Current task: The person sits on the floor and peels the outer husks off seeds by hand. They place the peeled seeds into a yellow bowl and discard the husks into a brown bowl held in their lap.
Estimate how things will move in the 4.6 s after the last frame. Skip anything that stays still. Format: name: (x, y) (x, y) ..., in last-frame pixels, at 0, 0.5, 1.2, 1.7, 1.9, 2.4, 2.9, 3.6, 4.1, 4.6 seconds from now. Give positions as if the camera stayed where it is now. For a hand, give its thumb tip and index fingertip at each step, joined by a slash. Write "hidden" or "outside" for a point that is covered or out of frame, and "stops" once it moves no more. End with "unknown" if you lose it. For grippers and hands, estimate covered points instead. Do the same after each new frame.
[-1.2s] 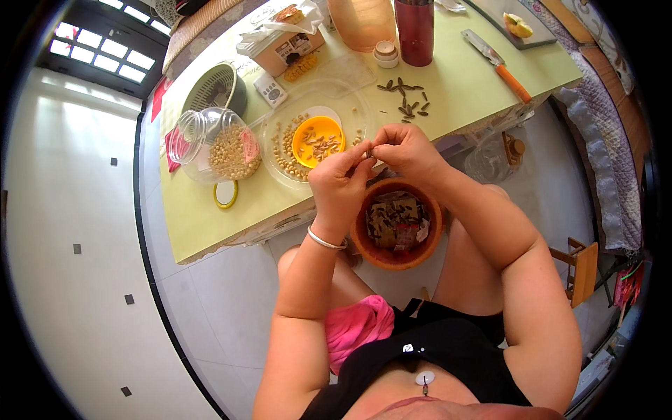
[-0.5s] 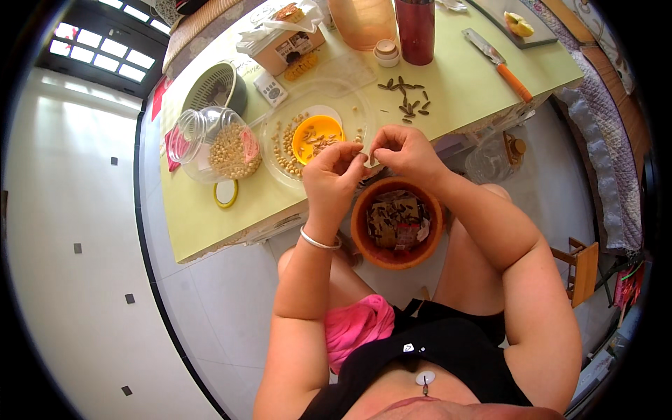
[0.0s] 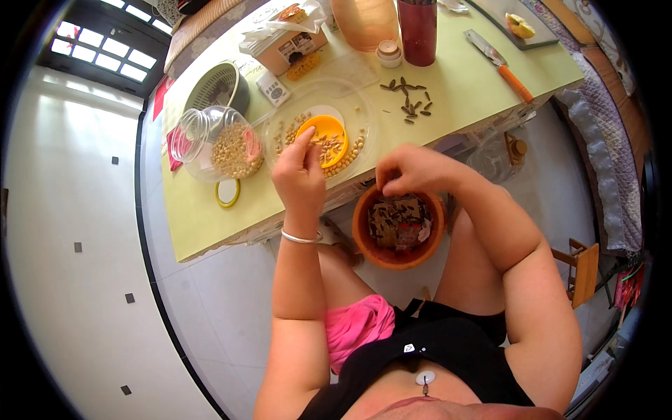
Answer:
dark sunflower seed: (404, 110) (406, 113) (364, 145) (371, 146) (372, 148) (369, 149) (373, 160) hidden hidden hidden
dark sunflower seed: (412, 110) (412, 110) (412, 110) (412, 110) (412, 110) (412, 110) (412, 110) (405, 114) (389, 121) (369, 149)
left hand: (316, 147)/(315, 139) (381, 170)/(377, 167) (361, 150)/(362, 140) (365, 155)/(369, 141) (370, 156)/(370, 146) (368, 155)/(365, 141) (335, 146)/(331, 139) (377, 178)/(373, 167) (372, 159)/(372, 149) (364, 153)/(364, 143)
right hand: (389, 187)/(386, 182) (414, 108)/(416, 105) (372, 147)/(369, 147) (371, 150)/(369, 153) (370, 151)/(370, 155) (376, 148)/(373, 151) (378, 161)/(375, 162) (411, 112)/(406, 108) (398, 123)/(396, 120) (373, 150)/(372, 150)

